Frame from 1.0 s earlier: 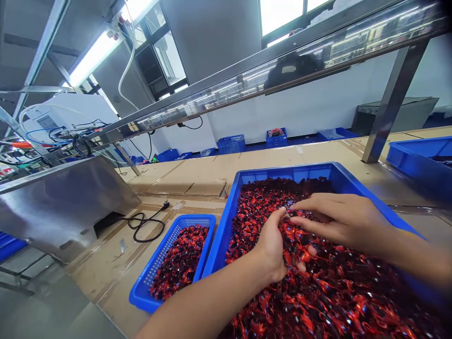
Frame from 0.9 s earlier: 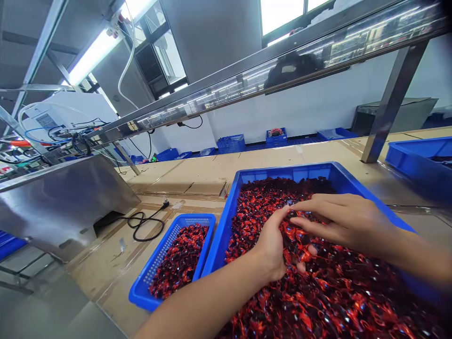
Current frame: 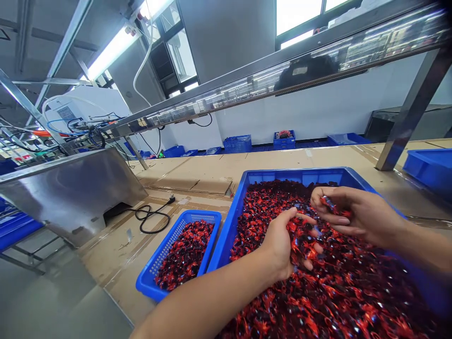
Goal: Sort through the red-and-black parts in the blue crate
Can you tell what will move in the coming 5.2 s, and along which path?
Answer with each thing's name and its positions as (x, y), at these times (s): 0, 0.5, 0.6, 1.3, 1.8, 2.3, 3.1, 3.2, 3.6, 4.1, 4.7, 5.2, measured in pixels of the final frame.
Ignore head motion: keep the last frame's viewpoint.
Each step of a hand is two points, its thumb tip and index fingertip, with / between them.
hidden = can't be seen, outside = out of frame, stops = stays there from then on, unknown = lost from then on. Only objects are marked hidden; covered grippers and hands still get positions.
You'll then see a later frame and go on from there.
small bunch of red-and-black parts: (331, 205) (333, 208) (334, 208) (338, 213) (335, 203) (331, 221) (337, 205) (338, 202) hidden hidden hidden hidden
left hand: (292, 212)/(314, 221) (290, 211)/(318, 222) (290, 211)/(317, 223) (294, 215)/(317, 233) (287, 210)/(317, 226) (291, 208)/(314, 230) (297, 212)/(317, 231) (295, 213)/(314, 225) (294, 215)/(311, 226) (296, 213)/(311, 226) (296, 211)/(316, 231) (299, 211)/(317, 235)
right hand: (318, 188)/(322, 209) (310, 228)/(290, 220) (308, 227)/(292, 221) (311, 217)/(309, 208) (305, 207)/(313, 210) (307, 221)/(299, 215) (308, 222)/(305, 214) (322, 192)/(322, 206) (306, 217)/(304, 226) (303, 232)/(295, 227) (304, 222)/(296, 209) (305, 224)/(297, 214)

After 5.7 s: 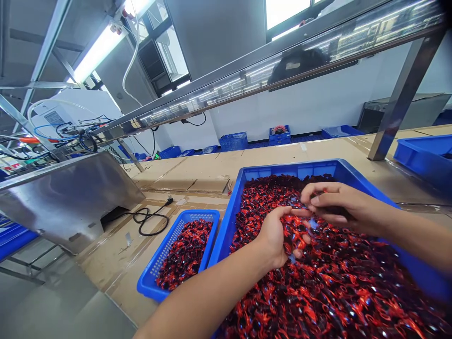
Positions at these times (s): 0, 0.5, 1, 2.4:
handful of red-and-black parts: (295, 234) (287, 227) (288, 227) (305, 245)
left hand: (289, 209)/(308, 214) (286, 204)/(297, 208) (292, 203)/(297, 211) (313, 222)/(317, 226)
right hand: (306, 198)/(303, 203) (299, 225)/(283, 216) (299, 220)/(293, 213) (309, 197)/(302, 191)

